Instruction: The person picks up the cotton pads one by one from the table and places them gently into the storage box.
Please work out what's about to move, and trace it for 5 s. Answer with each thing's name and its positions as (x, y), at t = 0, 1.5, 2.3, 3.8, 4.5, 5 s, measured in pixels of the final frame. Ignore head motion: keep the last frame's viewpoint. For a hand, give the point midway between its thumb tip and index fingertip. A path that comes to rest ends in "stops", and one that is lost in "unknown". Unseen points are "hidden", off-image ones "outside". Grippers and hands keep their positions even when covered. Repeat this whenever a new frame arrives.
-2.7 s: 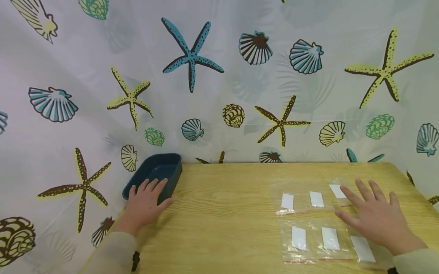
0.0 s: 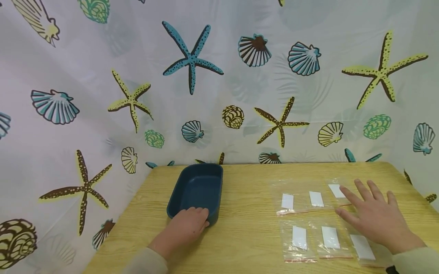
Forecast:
dark blue storage box: (196, 193) (247, 212) (251, 215) stops
left hand: (197, 214) (250, 242) (234, 198) (216, 194) stops
right hand: (315, 193) (308, 194) (308, 193) (317, 185) (316, 182) (313, 185)

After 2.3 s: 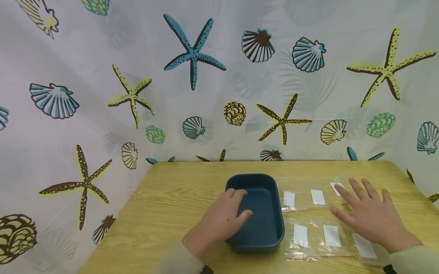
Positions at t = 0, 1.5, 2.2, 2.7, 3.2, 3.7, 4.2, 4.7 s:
cotton pad in clear zip bag: (338, 190) (338, 190) (338, 190) (338, 190) (341, 188) (345, 184) (348, 172) (339, 176)
left hand: (235, 195) (217, 191) stops
right hand: (310, 191) (319, 184) (317, 181) (314, 183) (315, 184) (318, 182) (320, 171) (313, 174)

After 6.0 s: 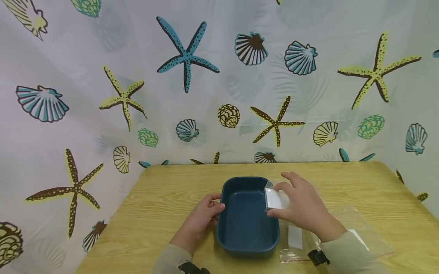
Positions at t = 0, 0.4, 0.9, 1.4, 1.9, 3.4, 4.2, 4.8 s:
cotton pad in clear zip bag: (273, 199) (259, 204) (251, 208) (247, 207) (246, 227) stops
right hand: (254, 195) (242, 200) (236, 204) (232, 202) (229, 200) (270, 186) (293, 188) (291, 191)

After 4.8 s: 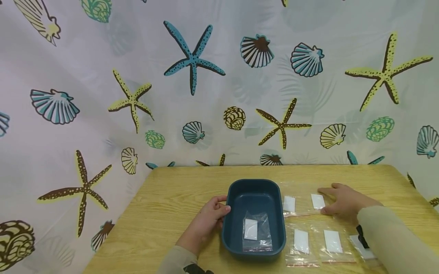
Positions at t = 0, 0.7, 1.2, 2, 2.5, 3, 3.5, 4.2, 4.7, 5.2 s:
cotton pad in clear zip bag: (318, 202) (320, 199) (321, 197) (316, 186) (301, 188) (284, 195) (268, 203) (259, 224) stops
right hand: (298, 194) (298, 195) (300, 194) (296, 184) (282, 185) (268, 190) (253, 198) (247, 205) (254, 199) (264, 191)

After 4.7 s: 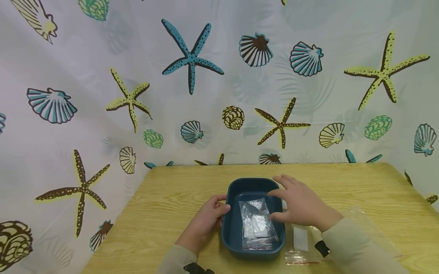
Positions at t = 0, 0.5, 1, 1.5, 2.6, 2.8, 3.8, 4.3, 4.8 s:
cotton pad in clear zip bag: (288, 203) (288, 203) (288, 203) (288, 203) (288, 204) (288, 204) (293, 197) (300, 187) (290, 187)
right hand: (254, 198) (263, 190) (271, 192) (269, 194) (270, 198) (269, 199) (275, 193) (281, 184) (272, 185)

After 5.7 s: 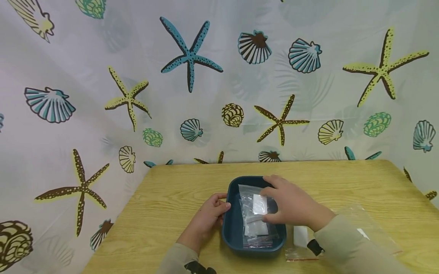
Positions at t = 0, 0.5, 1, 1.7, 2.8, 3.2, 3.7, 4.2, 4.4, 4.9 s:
cotton pad in clear zip bag: (259, 204) (255, 211) (255, 227) stops
cotton pad in clear zip bag: (300, 236) (300, 236) (300, 236) (300, 236) (300, 236) (300, 234) (301, 231) (306, 218) (306, 211) (293, 204)
right hand: (246, 199) (243, 201) (247, 201) (266, 200) (280, 226) (281, 225) (282, 222) (286, 211) (286, 205) (276, 198)

